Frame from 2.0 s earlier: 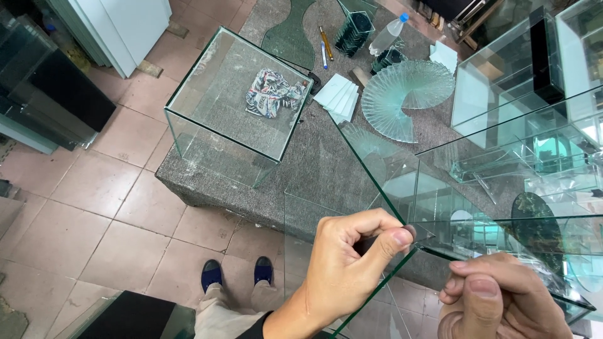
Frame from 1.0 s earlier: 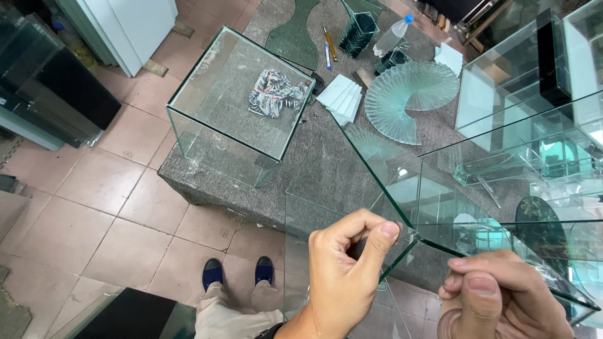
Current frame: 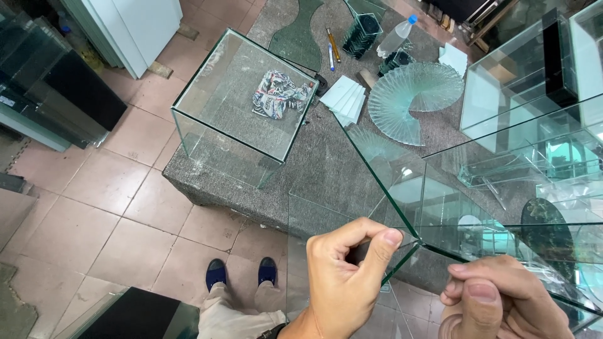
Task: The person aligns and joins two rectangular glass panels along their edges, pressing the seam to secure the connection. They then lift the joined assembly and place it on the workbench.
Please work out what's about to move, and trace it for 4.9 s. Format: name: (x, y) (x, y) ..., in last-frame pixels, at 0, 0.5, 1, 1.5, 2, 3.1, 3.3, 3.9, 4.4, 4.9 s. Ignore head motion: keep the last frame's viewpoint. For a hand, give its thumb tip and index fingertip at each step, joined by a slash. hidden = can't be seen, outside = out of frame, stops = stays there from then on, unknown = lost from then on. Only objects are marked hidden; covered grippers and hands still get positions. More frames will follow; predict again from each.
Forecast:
small dark metal blade: (401, 238) (404, 238) (401, 233) (405, 237) (404, 237) (409, 236) (393, 223) hidden hidden (369, 231)
left hand: (393, 230)/(397, 252) (398, 229)/(401, 249) (393, 225)/(395, 247) (397, 229)/(404, 246) (395, 229)/(401, 248) (403, 227)/(404, 245) (389, 217)/(395, 238) (346, 233)/(331, 239) (433, 241)/(422, 242) (361, 230)/(367, 241)
right hand: (485, 265)/(460, 265) (486, 262)/(461, 265) (483, 261)/(458, 264) (485, 266)/(462, 266) (485, 267)/(462, 267) (488, 267)/(465, 269) (488, 267)/(464, 267) (496, 240)/(424, 227) (449, 251)/(406, 261) (475, 233)/(475, 217)

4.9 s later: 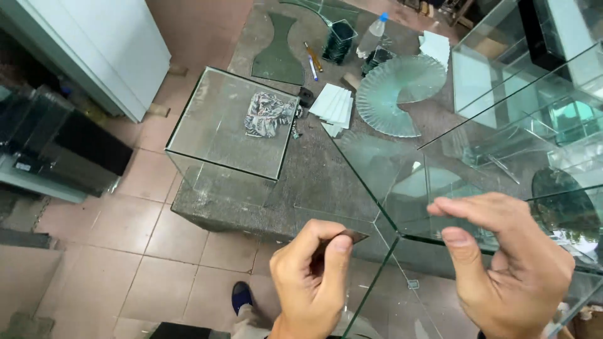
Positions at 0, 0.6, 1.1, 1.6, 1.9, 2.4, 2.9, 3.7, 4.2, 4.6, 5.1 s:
small dark metal blade: (350, 236) (359, 233) (367, 239) (386, 243) (388, 244) (384, 247) (385, 248) (382, 248) stops
left hand: (341, 237)/(350, 246) (353, 232)/(359, 242) (361, 238)/(365, 250) (383, 240)/(385, 258) (384, 241)/(388, 258) (380, 245)/(382, 262) (379, 246)/(384, 260) (378, 247)/(380, 267) (374, 245)/(378, 262) (378, 247)/(381, 264) (374, 245)/(377, 264)
right hand: (447, 221)/(446, 206) (395, 258)/(388, 236) (392, 261)/(397, 250) (430, 234)/(427, 232) (436, 233)/(430, 237) (429, 233)/(427, 239) (427, 238)/(422, 242) (426, 236)/(422, 243) stops

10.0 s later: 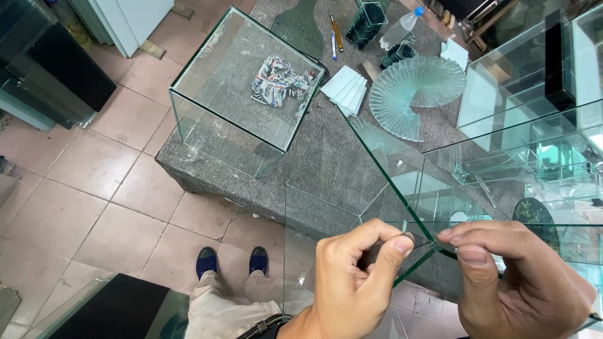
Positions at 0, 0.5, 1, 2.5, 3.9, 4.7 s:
small dark metal blade: (411, 240) (411, 240) (410, 238) (328, 196) (341, 215) (348, 215)
left hand: (405, 237)/(404, 259) (406, 236)/(404, 257) (405, 237)/(403, 259) (326, 200)/(333, 220) (336, 213)/(340, 232) (345, 215)/(348, 231)
right hand: (471, 237)/(460, 244) (470, 236)/(459, 243) (470, 237)/(459, 245) (458, 301)/(408, 240) (446, 249)/(425, 248) (459, 230)/(464, 245)

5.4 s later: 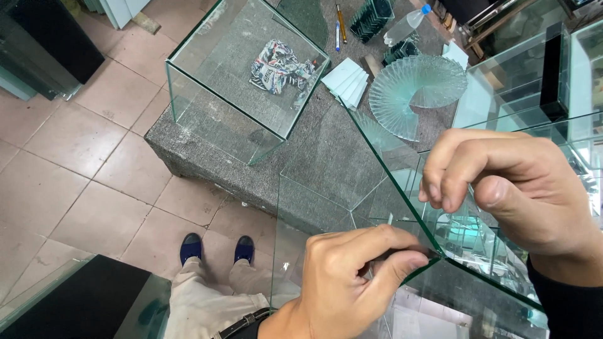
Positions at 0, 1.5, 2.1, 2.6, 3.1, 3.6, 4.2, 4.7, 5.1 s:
right hand: (483, 186)/(452, 214) (432, 213)/(411, 231) (428, 211)/(410, 234) (428, 213)/(410, 235) (428, 212)/(408, 236) (428, 213)/(406, 235) (426, 211)/(406, 235) (418, 215)/(407, 239) (418, 216)/(404, 240)

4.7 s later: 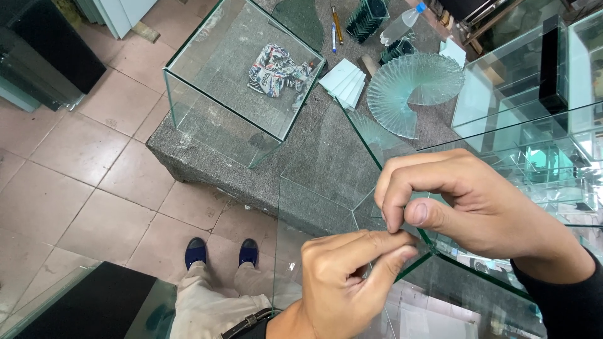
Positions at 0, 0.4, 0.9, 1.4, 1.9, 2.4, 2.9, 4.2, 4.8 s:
small dark metal blade: (415, 245) (412, 242) (413, 246) (411, 239) (412, 241) (415, 246) (412, 243) (414, 248) (374, 219)
left hand: (410, 246)/(414, 246) (407, 244)/(410, 243) (408, 246)/(409, 246) (406, 242)/(406, 244) (406, 242)/(404, 245) (409, 245)/(408, 247) (409, 246)/(407, 248) (409, 245)/(407, 250) (369, 220)/(373, 230)
right hand: (406, 210)/(400, 235) (406, 211)/(397, 235) (407, 212)/(400, 236) (405, 210)/(397, 236) (403, 211)/(397, 236) (404, 210)/(397, 236) (403, 210)/(398, 236) (404, 211)/(396, 237) (385, 219)/(408, 220)

